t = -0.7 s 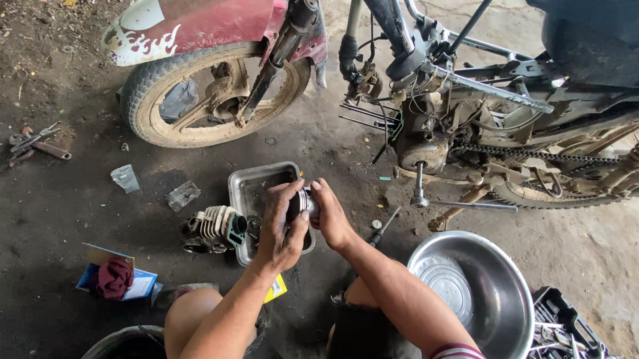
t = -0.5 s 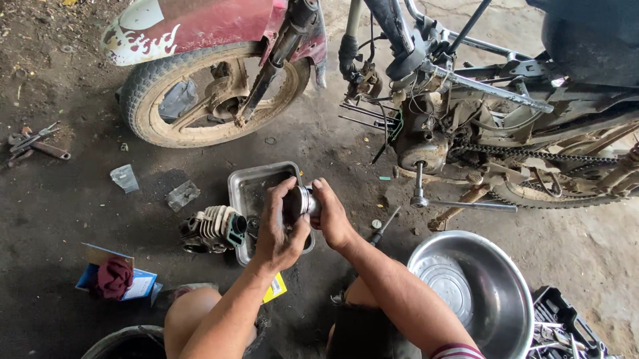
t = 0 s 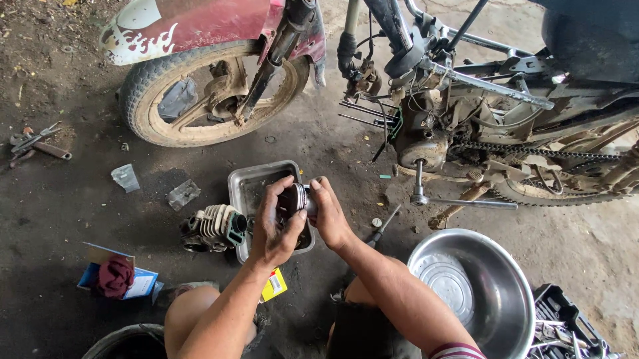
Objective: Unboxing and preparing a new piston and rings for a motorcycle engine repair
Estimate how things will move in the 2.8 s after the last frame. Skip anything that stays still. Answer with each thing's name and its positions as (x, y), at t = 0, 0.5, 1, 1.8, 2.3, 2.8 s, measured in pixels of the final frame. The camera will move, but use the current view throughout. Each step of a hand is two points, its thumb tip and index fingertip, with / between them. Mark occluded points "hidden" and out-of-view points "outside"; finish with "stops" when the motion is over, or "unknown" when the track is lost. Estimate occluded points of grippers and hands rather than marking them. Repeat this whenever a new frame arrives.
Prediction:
left hand: (302, 212)/(291, 177) (303, 219)/(290, 181) (305, 219)/(295, 180) (301, 209)/(298, 194) (300, 215)/(299, 183) (301, 213)/(303, 185)

